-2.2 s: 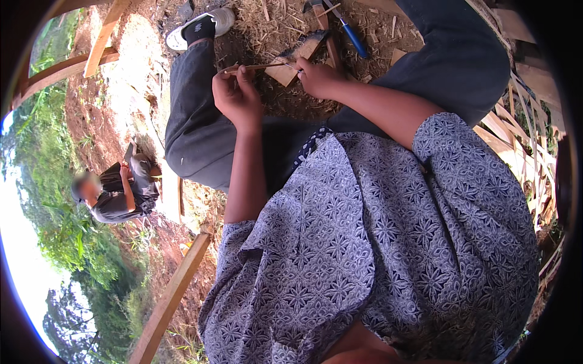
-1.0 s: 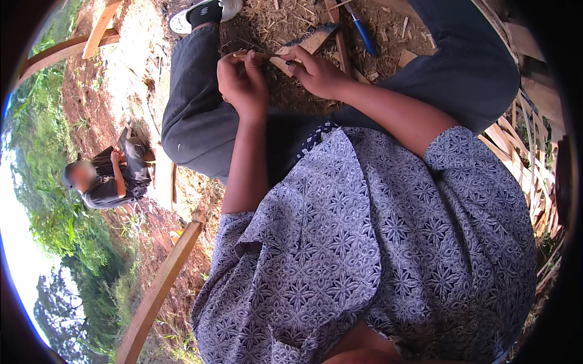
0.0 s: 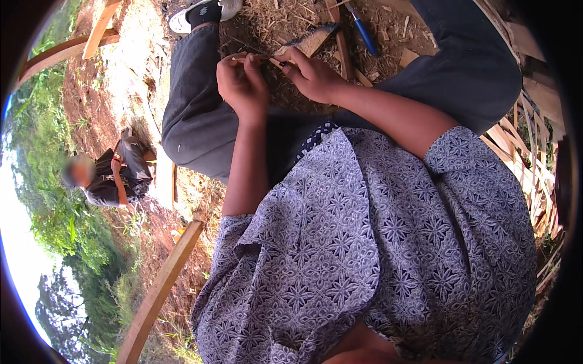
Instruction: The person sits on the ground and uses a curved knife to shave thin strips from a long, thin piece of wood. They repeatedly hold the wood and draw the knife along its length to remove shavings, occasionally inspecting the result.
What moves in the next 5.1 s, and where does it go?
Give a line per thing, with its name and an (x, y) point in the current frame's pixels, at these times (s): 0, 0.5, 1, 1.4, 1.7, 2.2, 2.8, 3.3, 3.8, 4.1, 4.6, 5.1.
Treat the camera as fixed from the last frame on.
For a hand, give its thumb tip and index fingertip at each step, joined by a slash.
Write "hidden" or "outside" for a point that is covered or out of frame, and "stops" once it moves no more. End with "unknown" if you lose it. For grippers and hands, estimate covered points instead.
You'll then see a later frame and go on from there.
curved carving knife: (269, 58) (269, 59) (268, 59) (284, 60) (282, 60) (283, 60) (274, 58) (272, 58) (270, 61) (287, 62) (282, 61) (280, 61)

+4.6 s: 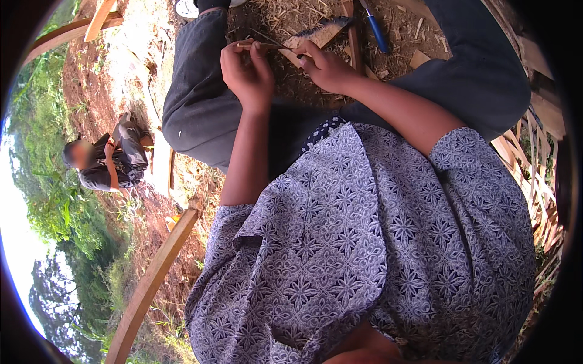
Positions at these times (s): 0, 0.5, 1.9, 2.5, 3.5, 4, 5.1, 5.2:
curved carving knife: (291, 51) (289, 51) (306, 35) (300, 53) (298, 53) (306, 50) (283, 44) (289, 38)
right hand: (305, 63)/(301, 54) (307, 64)/(303, 54) (312, 48)/(312, 42) (303, 63)/(300, 55) (307, 59)/(306, 52) (309, 55)/(306, 49) (297, 54)/(292, 45) (302, 47)/(298, 39)

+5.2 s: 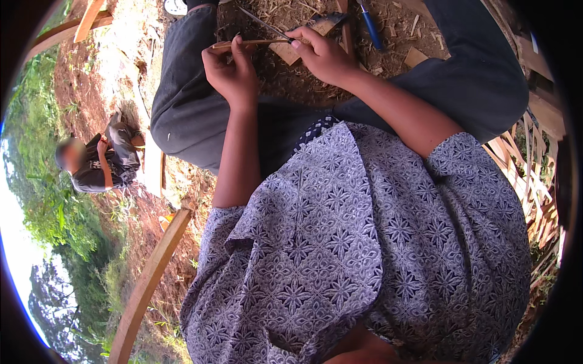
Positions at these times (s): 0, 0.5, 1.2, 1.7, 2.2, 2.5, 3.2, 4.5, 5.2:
thin wooden stick: (250, 42) (260, 43) (265, 33) (262, 28) (260, 29) (259, 30) (244, 34) (262, 41) (252, 43)
curved carving knife: (281, 34) (284, 44) (300, 43) (304, 44) (306, 46) (298, 42) (286, 43) (292, 47) (293, 50)
left hand: (240, 37)/(232, 48) (249, 38)/(239, 43) (274, 25)/(258, 31) (275, 25)/(256, 30) (265, 27)/(252, 33) (258, 27)/(246, 35) (249, 25)/(235, 36) (259, 32)/(246, 41) (248, 34)/(243, 42)
right hand: (294, 43)/(289, 34) (295, 50)/(297, 47) (309, 45)/(309, 44) (311, 47)/(312, 45) (313, 48)/(315, 45) (308, 49)/(310, 49) (295, 49)/(298, 47) (303, 54)/(305, 50) (299, 56)/(301, 52)

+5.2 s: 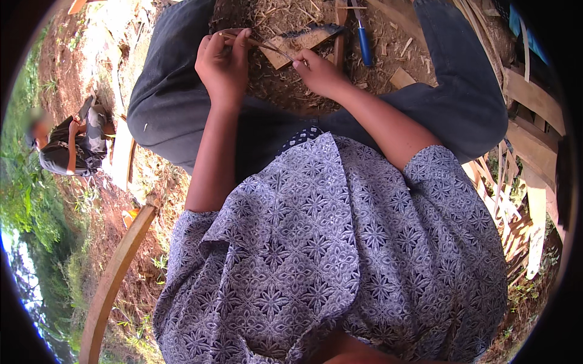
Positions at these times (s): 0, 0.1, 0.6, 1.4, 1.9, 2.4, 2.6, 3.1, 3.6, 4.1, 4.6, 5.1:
thin wooden stick: (249, 41) (249, 42) (256, 43) (254, 43) (261, 43) (261, 44) (261, 44) (258, 44) (255, 44) stops
curved carving knife: (284, 55) (271, 50) (275, 50) (275, 43) (294, 52) (292, 53) (299, 55) (297, 54) (286, 51) (280, 50) (268, 48) (277, 50)

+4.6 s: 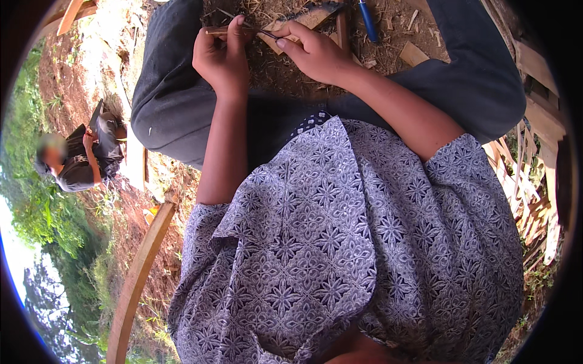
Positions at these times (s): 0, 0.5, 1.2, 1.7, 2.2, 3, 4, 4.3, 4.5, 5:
thin wooden stick: (245, 31) (246, 31) (244, 31) (237, 28) (236, 28) (241, 22) (248, 19) stops
curved carving knife: (267, 34) (278, 34) (278, 33) (296, 35) (294, 36) (286, 22) (285, 25) (293, 27) stops
left hand: (239, 16)/(233, 33) (241, 16)/(233, 34) (242, 16)/(234, 36) (214, 16)/(220, 21) (220, 24)/(217, 22) (228, 19)/(221, 24) (248, 17)/(238, 24) (248, 19)/(239, 26) (247, 20)/(239, 26) (252, 18)/(242, 24)
right hand: (290, 42)/(291, 39) (294, 44)/(297, 39) (293, 42)/(296, 39) (306, 43)/(307, 40) (301, 42)/(304, 39) (291, 29)/(291, 23) (296, 37)/(293, 31) (296, 36)/(292, 29) (294, 35)/(290, 30) (299, 34)/(295, 30)

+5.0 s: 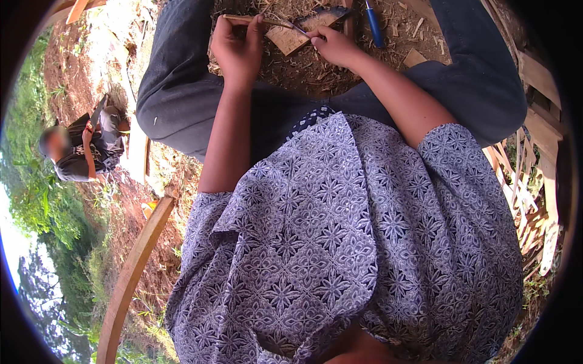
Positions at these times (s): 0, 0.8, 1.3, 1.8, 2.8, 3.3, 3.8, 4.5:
curved carving knife: (300, 30) (291, 32) (277, 27) (275, 27) (287, 34) (300, 34) stops

